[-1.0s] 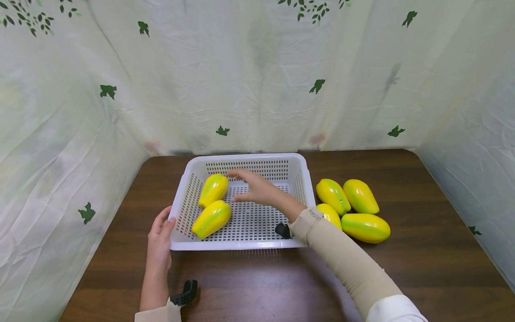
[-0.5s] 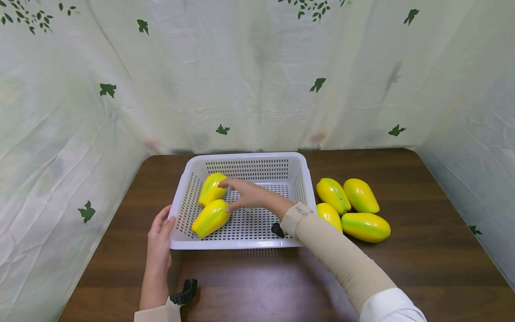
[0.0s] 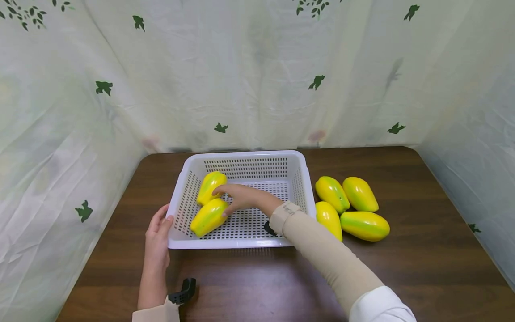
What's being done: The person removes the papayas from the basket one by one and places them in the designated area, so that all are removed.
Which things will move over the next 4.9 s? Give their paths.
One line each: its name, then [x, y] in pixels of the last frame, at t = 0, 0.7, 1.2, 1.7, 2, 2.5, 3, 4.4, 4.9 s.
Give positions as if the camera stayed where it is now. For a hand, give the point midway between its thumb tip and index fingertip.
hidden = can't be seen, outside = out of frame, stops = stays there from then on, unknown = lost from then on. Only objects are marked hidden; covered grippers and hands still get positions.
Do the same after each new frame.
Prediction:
yellow-green papaya: [209, 217] [210, 220] [214, 210] [218, 197] [224, 183] [241, 173] [264, 160] [377, 183] [389, 192]
right hand: [211, 205] [211, 212] [216, 204] [223, 191] [231, 180] [249, 172] [273, 162] [383, 192] [393, 198]

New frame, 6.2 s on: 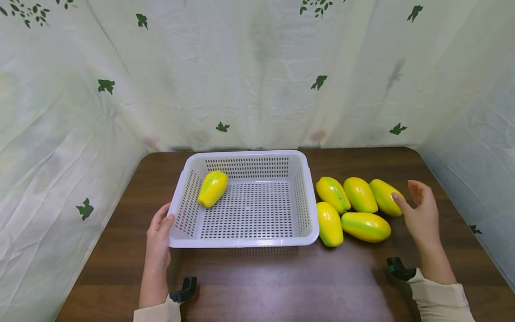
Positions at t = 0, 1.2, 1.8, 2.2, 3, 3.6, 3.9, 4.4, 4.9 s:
yellow-green papaya: [212, 189] [212, 189] [212, 189] [212, 189] [212, 189] [210, 196] [208, 208] [210, 217] [212, 204]
right hand: [396, 186] [329, 151] [271, 149] [237, 158] [215, 176] [208, 188] [207, 196] [208, 208] [212, 197]

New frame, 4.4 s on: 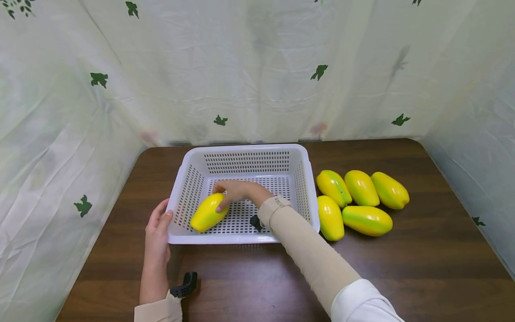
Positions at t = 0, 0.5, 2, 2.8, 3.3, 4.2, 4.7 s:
yellow-green papaya: [209, 213] [211, 200] [239, 171] [275, 160] [309, 159] [379, 181] [404, 207]
right hand: [207, 203] [211, 192] [244, 166] [282, 159] [318, 162] [386, 190] [410, 216]

